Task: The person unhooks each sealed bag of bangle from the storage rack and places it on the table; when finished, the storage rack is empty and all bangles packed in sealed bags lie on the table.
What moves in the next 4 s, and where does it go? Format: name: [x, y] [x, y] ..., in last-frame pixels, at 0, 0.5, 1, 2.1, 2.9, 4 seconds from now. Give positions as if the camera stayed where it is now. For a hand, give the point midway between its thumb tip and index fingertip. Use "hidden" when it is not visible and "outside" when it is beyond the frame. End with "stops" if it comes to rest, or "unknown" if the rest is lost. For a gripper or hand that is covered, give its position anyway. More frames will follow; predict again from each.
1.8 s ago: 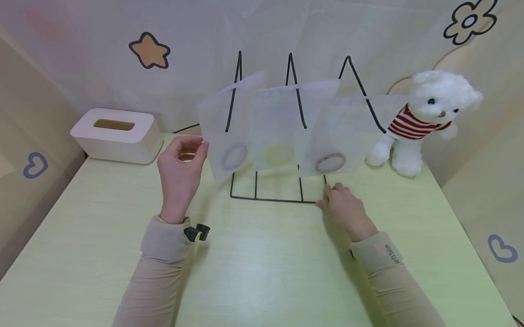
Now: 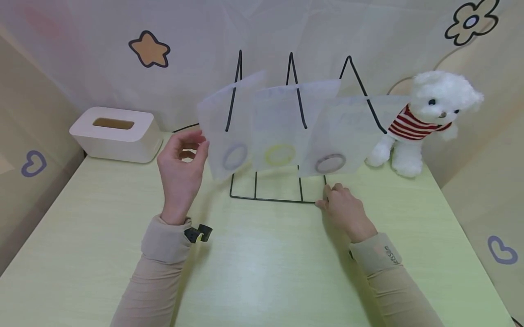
sealed bag with purple bangle: [229, 129] [230, 128] [231, 128] [229, 135] [225, 144] [220, 148]
left hand: [211, 139] [217, 138] [216, 136] [206, 138] [204, 135] [196, 134]

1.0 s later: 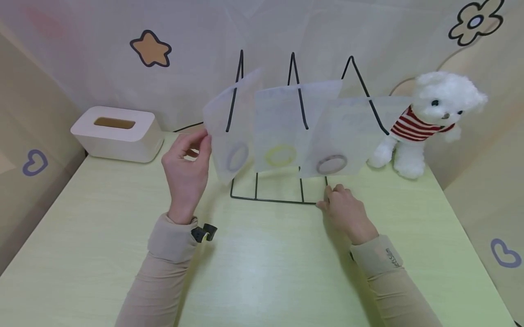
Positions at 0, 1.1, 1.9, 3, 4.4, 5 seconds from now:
sealed bag with purple bangle: [232, 128] [229, 135] [226, 144] [221, 148] [223, 156] [221, 159]
left hand: [217, 136] [206, 138] [205, 135] [197, 134] [191, 134] [189, 134]

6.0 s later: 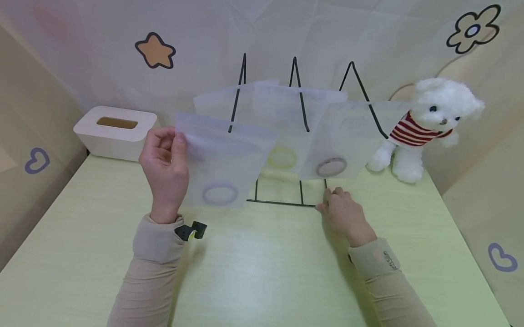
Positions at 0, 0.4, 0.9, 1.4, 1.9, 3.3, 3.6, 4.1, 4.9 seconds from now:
sealed bag with purple bangle: [222, 163] [220, 163] [215, 163] [212, 165] hidden [146, 204] [151, 221] [156, 242] [154, 250]
left hand: [190, 136] [189, 135] [188, 135] [186, 136] [173, 135] [126, 158] [135, 173] [142, 188] [138, 196]

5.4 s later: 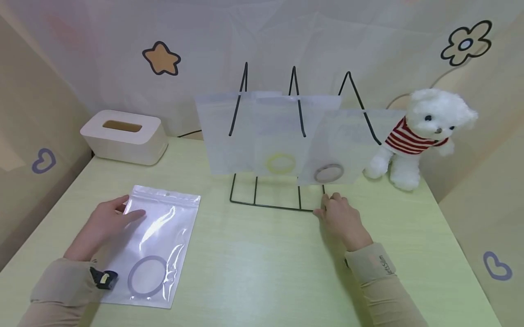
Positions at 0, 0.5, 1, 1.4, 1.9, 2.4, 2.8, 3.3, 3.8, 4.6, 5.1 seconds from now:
sealed bag with purple bangle: [154, 245] [153, 247] [134, 243] stops
sealed bag with white bangle: [232, 134] [232, 134] [232, 134] [232, 134] [232, 134] [232, 134] [233, 135] [234, 136] [234, 137] [231, 144] [231, 148]
left hand: [148, 200] [152, 208] [156, 187] [177, 159] [194, 135] [210, 129] [212, 127] stops

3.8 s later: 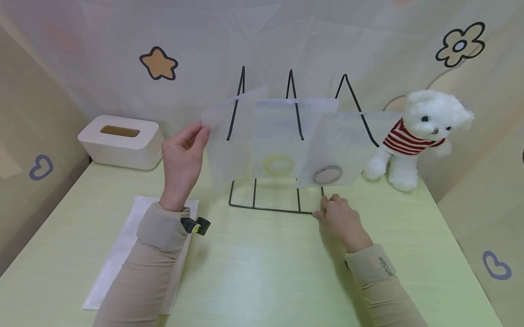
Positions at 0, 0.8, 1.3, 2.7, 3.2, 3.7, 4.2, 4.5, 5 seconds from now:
sealed bag with white bangle: [232, 140] [229, 147] [229, 151] [224, 160] [223, 162] [223, 165] [222, 167] [222, 168] [221, 171]
left hand: [215, 128] [215, 130] [213, 130] [207, 133] [206, 135] [204, 138] [202, 139] [201, 141] [199, 143]

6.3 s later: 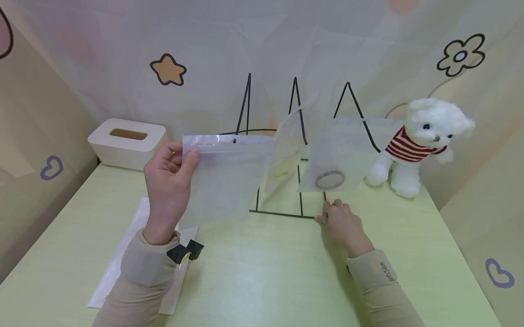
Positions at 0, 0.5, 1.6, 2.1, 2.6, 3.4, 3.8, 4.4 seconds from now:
sealed bag with purple bangle: [121, 250] [121, 250] [121, 250] [121, 250] [121, 250] [121, 250] [146, 251] [119, 251]
sealed bag with white bangle: [224, 179] [223, 180] [231, 210] [230, 233] [226, 255] [225, 260] [219, 261] [195, 260]
left hand: [202, 151] [202, 153] [209, 175] [217, 186] [219, 202] [230, 244] [225, 245] [204, 244]

